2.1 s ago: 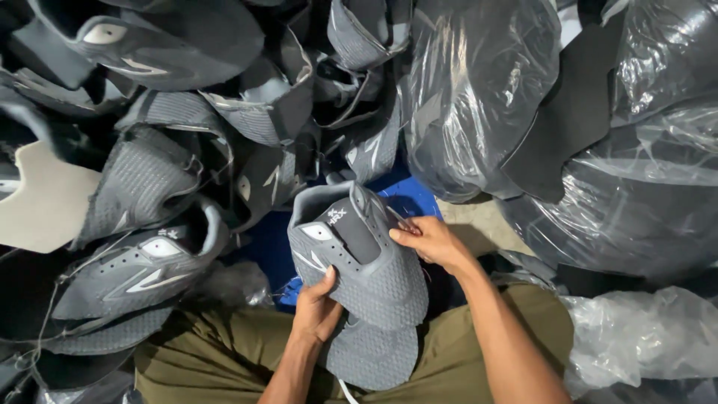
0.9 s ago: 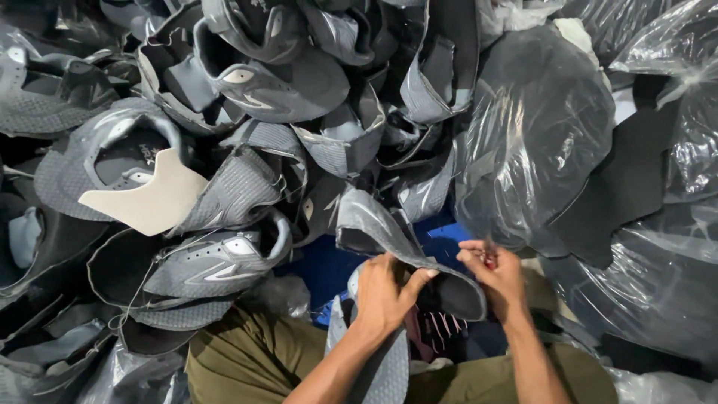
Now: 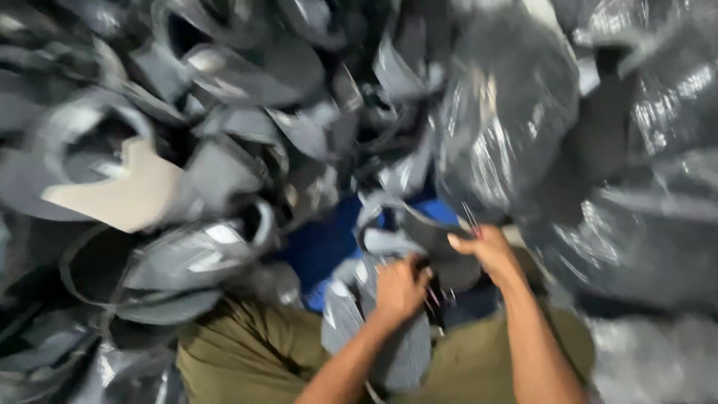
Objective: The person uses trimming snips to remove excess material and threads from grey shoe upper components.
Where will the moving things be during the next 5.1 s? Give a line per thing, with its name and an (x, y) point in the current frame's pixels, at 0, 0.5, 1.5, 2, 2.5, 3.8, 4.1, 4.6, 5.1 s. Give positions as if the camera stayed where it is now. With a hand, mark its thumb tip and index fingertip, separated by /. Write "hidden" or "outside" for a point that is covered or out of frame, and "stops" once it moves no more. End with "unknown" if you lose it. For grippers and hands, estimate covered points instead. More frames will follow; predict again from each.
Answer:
red-handled trimming snips: (471, 224) (442, 280) (436, 251) (458, 244) (530, 208) (520, 220) (430, 240) (442, 245) (441, 248)
grey shoe upper with tongue: (415, 238) (410, 238) (412, 235) (421, 239) (454, 163) (417, 227) (430, 253) (420, 260) (419, 256)
left hand: (430, 273)/(423, 262) (425, 265)/(423, 255) (423, 270)/(423, 269) (425, 282)/(422, 281) (438, 309)/(437, 299) (388, 257)/(390, 239) (404, 275)/(407, 261) (398, 270)/(378, 230) (413, 258)/(408, 257)
right hand: (450, 243)/(451, 236) (443, 288)/(447, 277) (455, 267)/(451, 255) (461, 247)/(474, 229) (497, 212)/(517, 222) (493, 209)/(493, 209) (417, 244)/(417, 237) (423, 248)/(424, 251) (423, 243)/(425, 247)

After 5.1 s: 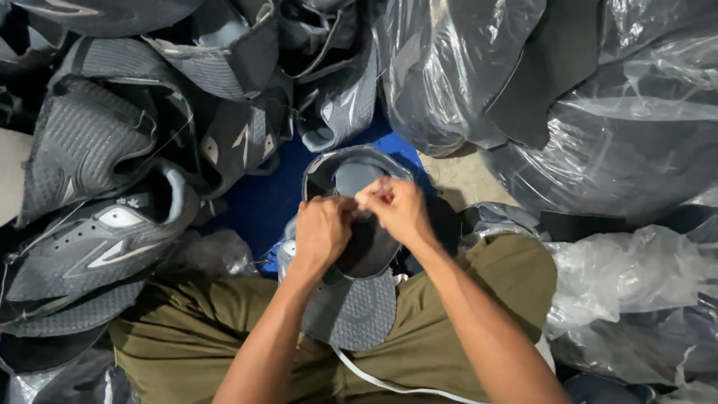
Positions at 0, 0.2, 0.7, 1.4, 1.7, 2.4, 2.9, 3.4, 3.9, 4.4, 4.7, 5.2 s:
red-handled trimming snips: (384, 195) (396, 179) (373, 211) (370, 211) (371, 211) (374, 217) (408, 193) (433, 164) (421, 171) (420, 179) (420, 184) (419, 191)
grey shoe upper with tongue: (361, 208) (355, 208) (350, 211) (349, 210) (350, 209) (353, 213) (350, 217) (354, 173) (328, 181) (340, 181) (354, 150) (318, 154)
left hand: (354, 211)/(350, 210) (341, 203)/(334, 206) (336, 200)/(330, 206) (336, 200)/(331, 208) (335, 200)/(332, 209) (306, 187)/(311, 199) (311, 211)/(289, 205) (316, 214)/(307, 188) (307, 198)/(302, 184) (321, 199)/(326, 187) (341, 186)/(350, 174) (287, 173)/(292, 176)
right hand: (363, 193)/(367, 197) (377, 184)/(383, 172) (361, 223)/(370, 210) (359, 220)/(370, 213) (358, 218)/(370, 210) (362, 227)/(377, 216) (391, 197)/(413, 198) (395, 178)/(407, 178) (398, 156)/(389, 145) (389, 197)/(373, 191) (362, 199)/(356, 173) (422, 160)/(412, 160)

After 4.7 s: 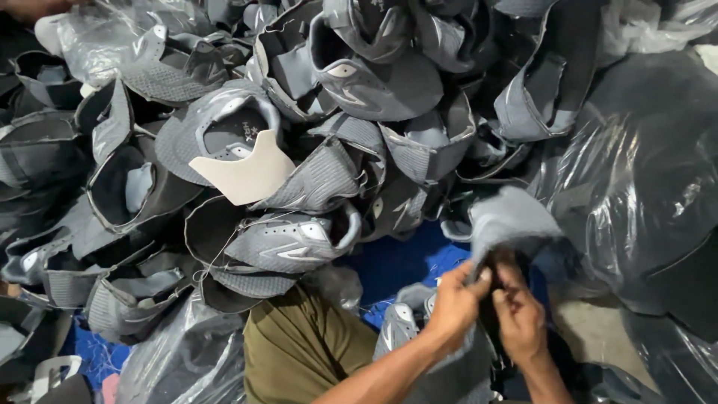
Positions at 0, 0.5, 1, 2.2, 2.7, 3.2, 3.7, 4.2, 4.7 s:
red-handled trimming snips: (558, 300) (554, 306) (566, 289) (561, 279) (552, 288) (545, 296) (557, 276) (555, 282) (553, 286)
grey shoe upper with tongue: (507, 247) (478, 238) (480, 251) (473, 247) (507, 315) (466, 282) (474, 272) (471, 259) (477, 277)
left hand: (487, 272)/(496, 265) (448, 243)/(448, 246) (462, 267)/(459, 253) (450, 264)/(446, 259) (459, 282)/(464, 269) (435, 246)/(434, 222) (442, 282)/(445, 267) (435, 283)/(445, 258) (414, 263)/(434, 252)
right hand: (499, 290)/(499, 266) (567, 280)/(554, 276) (535, 283)/(550, 296) (545, 278)/(547, 274) (571, 310)/(563, 288) (521, 291)/(527, 286) (535, 272)/(526, 267) (536, 279)/(521, 277) (552, 282)/(534, 294)

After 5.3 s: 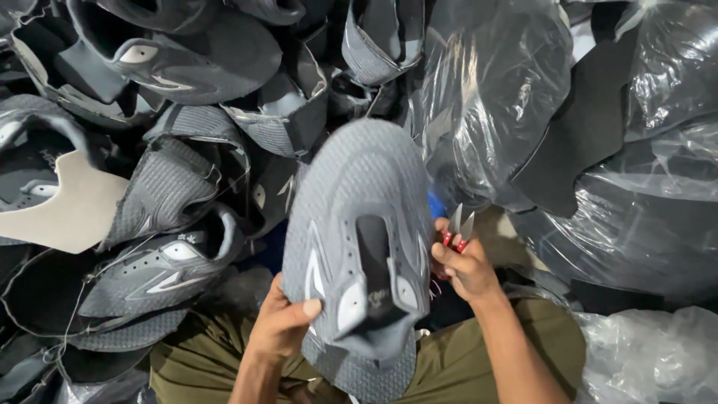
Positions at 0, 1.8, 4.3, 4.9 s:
red-handled trimming snips: (458, 232) (467, 260) hidden (427, 257)
grey shoe upper with open lace slot: (365, 374) (365, 374) hidden (373, 290)
left hand: (316, 309)/(318, 267) outside unknown
right hand: (436, 247)/(435, 230) (459, 229)/(446, 238) unknown

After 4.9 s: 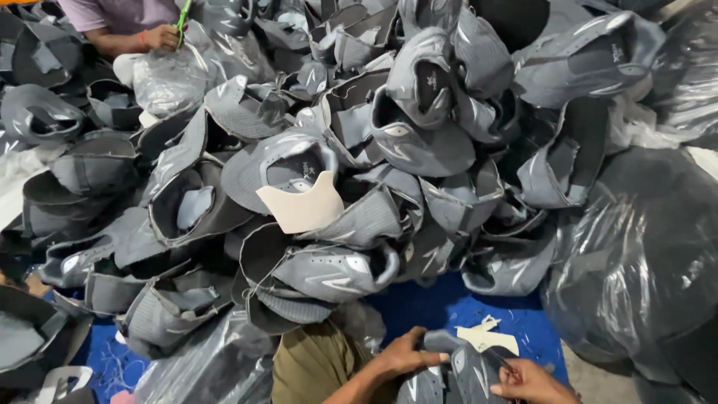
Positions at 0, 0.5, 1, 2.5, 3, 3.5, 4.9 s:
red-handled trimming snips: (508, 371) (496, 391) (514, 393) hidden hidden (498, 358) (524, 322)
grey shoe upper with open lace slot: (454, 374) (450, 401) outside hidden hidden (461, 385) hidden
left hand: (443, 359)/(424, 333) (440, 370)/(422, 338) (443, 388)/(429, 348) unknown
right hand: (494, 390)/(507, 387) outside/(503, 401) outside unknown

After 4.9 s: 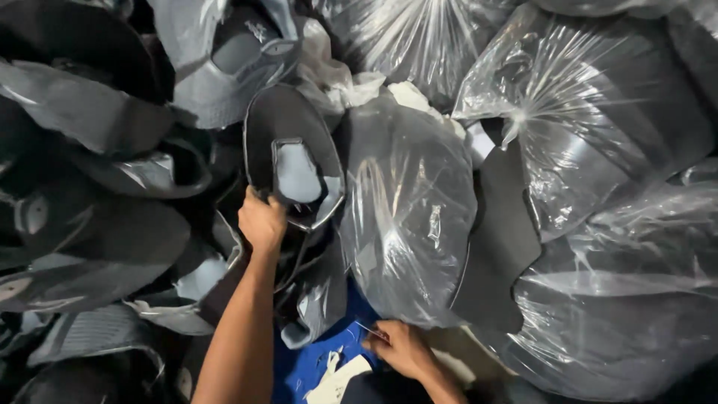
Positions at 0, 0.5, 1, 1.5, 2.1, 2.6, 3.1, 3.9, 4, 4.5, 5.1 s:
red-handled trimming snips: (374, 332) (379, 325) (431, 296) (469, 371) outside outside outside outside outside outside outside
grey shoe upper with tongue: (294, 157) (308, 230) (389, 389) outside outside outside outside outside outside outside outside
left hand: (269, 196)/(251, 188) (295, 291)/(295, 285) outside outside/(333, 386) outside outside outside outside outside outside outside
right hand: (365, 345)/(378, 343) (374, 336)/(374, 333) (420, 311)/(414, 313) (440, 389)/(437, 379) outside outside outside outside outside outside outside

